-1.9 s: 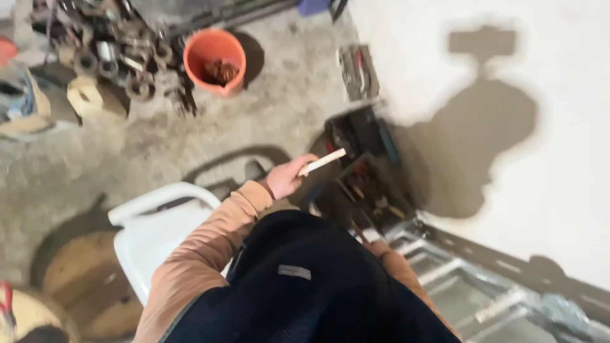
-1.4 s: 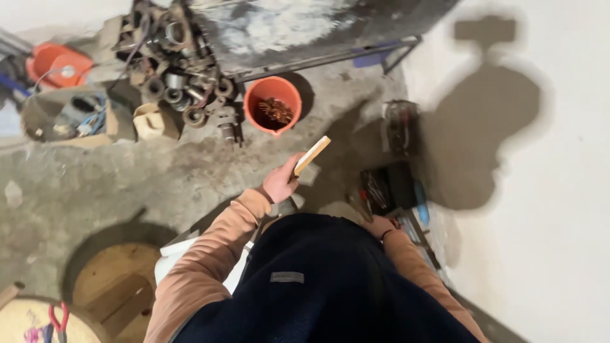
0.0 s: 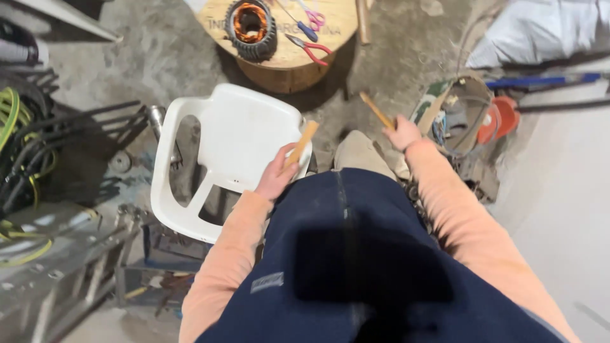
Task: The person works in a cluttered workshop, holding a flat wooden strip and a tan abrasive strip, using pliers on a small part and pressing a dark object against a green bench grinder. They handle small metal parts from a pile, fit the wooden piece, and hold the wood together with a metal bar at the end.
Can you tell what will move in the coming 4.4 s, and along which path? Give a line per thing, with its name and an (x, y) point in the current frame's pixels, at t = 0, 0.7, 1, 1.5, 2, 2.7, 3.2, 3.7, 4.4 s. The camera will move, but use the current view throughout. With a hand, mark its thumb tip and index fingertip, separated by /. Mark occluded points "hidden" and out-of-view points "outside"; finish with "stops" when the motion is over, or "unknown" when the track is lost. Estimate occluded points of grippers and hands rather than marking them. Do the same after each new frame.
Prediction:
flat wooden strip: (300, 147) (293, 94) (302, 98) (319, 111) (320, 99) (316, 129) (318, 128) (279, 172) (283, 142)
small hammer with light wooden handle: (380, 113) outside outside stops
large pliers with thick red handles: hidden outside outside outside (383, 71) (359, 104) (362, 108) (396, 54) outside
left hand: (298, 166)/(299, 146) (307, 100)/(291, 97) (320, 103)/(313, 101) (327, 115)/(321, 105) (343, 114)/(321, 102) (332, 144)/(311, 131) (332, 146)/(320, 136) (294, 181)/(294, 166) (285, 162)/(303, 140)
right hand: (383, 131)/(394, 124) (343, 18)/(350, 3) outside outside (412, 61)/(379, 81) (392, 105)/(362, 125) (377, 103)/(353, 100) (431, 55)/(400, 69) outside

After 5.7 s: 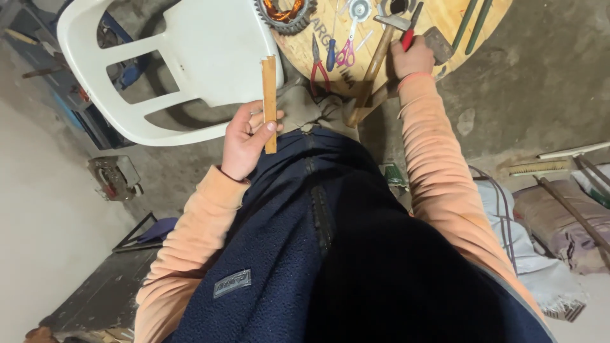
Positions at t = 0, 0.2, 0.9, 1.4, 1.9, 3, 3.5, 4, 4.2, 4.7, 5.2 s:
flat wooden strip: (270, 105) (296, 96) (314, 75) (279, 45) (259, 67) (277, 260) (265, 291) (217, 248) (188, 252) (191, 266) (212, 260)
large pliers with thick red handles: (409, 33) (401, 43) (390, 45) stops
left hand: (273, 124)/(270, 104) (293, 118)/(291, 99) (267, 79)/(275, 69) (235, 12)/(245, 1) (232, 40)/(251, 28) (260, 272)/(269, 271) (257, 293)/(256, 284) (207, 245)/(209, 242) (180, 250)/(182, 244) (180, 264)/(180, 256) (202, 260)/(201, 253)
right hand: (394, 40)/(411, 44) (396, 58)/(409, 46) (330, 68)/(329, 66) (294, 76)/(305, 66) (258, 96)/(275, 84) (250, 254)/(252, 244) (218, 269)/(224, 262) unknown

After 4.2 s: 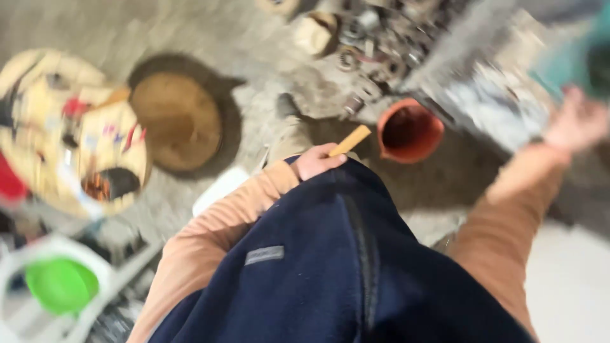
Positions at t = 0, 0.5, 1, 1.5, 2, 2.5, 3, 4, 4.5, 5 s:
flat wooden strip: (348, 144) (371, 130) (342, 110) (187, 13) outside outside outside outside outside outside
left hand: (344, 156)/(343, 155) (370, 146)/(366, 150) (344, 124)/(343, 128) (194, 28)/(200, 33) outside outside outside outside outside outside
right hand: (573, 88)/(577, 97) (581, 77)/(603, 76) (578, 59)/(593, 65) (377, 19)/(387, 30) outside outside outside outside outside outside

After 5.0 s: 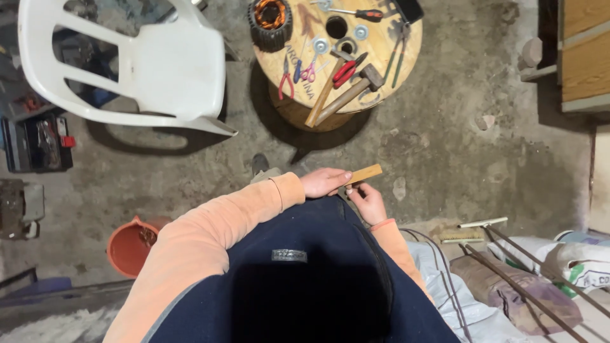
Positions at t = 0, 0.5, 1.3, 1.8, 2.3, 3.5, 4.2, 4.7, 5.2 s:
flat wooden strip: (358, 176) (267, 131) (94, 42) (70, 191) (52, 316) outside outside outside outside
left hand: (350, 173)/(349, 187) (258, 128)/(256, 156) (149, 104)/(163, 107) (135, 191)/(143, 188) outside outside outside outside outside
right hand: (348, 192)/(348, 187) (269, 141)/(264, 131) (90, 34)/(91, 45) (89, 185)/(60, 191) (57, 304)/(41, 322) outside outside outside outside

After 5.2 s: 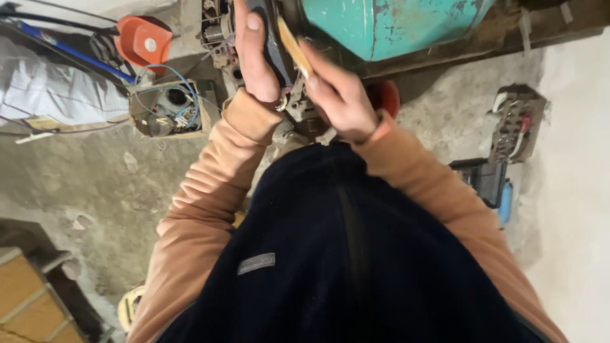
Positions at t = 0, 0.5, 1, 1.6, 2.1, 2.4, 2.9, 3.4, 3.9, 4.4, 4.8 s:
flat wooden strip: (297, 55) (308, 90) (306, 79) (308, 87) (377, 114) (369, 157) (331, 184) (307, 163) (308, 135) (297, 126) (298, 121)
left hand: (254, 21)/outside (254, 25)/outside (256, 24)/outside (257, 30)/outside (250, 44)/outside (337, 160)/(348, 122) (327, 203)/(322, 183) (297, 155)/(290, 150) (301, 129)/(313, 118) (288, 101)/(298, 95) (285, 105)/(304, 80)
right hand: (315, 98)/(307, 61) (317, 107)/(309, 74) (315, 99)/(307, 65) (315, 101)/(308, 68) (391, 133)/(365, 94) (387, 174)/(350, 155) (334, 189)/(317, 170) (320, 169)/(303, 157) (314, 156)/(302, 157) (301, 158)/(287, 143) (301, 130)/(281, 123)

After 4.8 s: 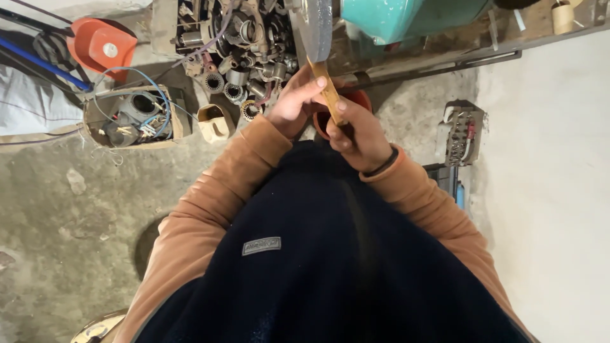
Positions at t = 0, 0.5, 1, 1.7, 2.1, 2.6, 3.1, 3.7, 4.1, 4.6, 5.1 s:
flat wooden strip: (331, 96) (331, 94) (317, 131) (242, 217) (127, 314) outside outside outside outside outside outside
left hand: (321, 80)/(330, 62) (325, 82)/(330, 63) (295, 105)/(299, 96) (257, 240)/(270, 235) (195, 278)/(194, 272) (180, 271)/(183, 269) (68, 321)/(85, 301) outside outside outside outside
right hand: (341, 100)/(315, 97) (342, 103)/(321, 101) (330, 148)/(311, 148) (263, 216)/(256, 218) (151, 307)/(150, 306) outside/(2, 292) outside outside outside outside outside

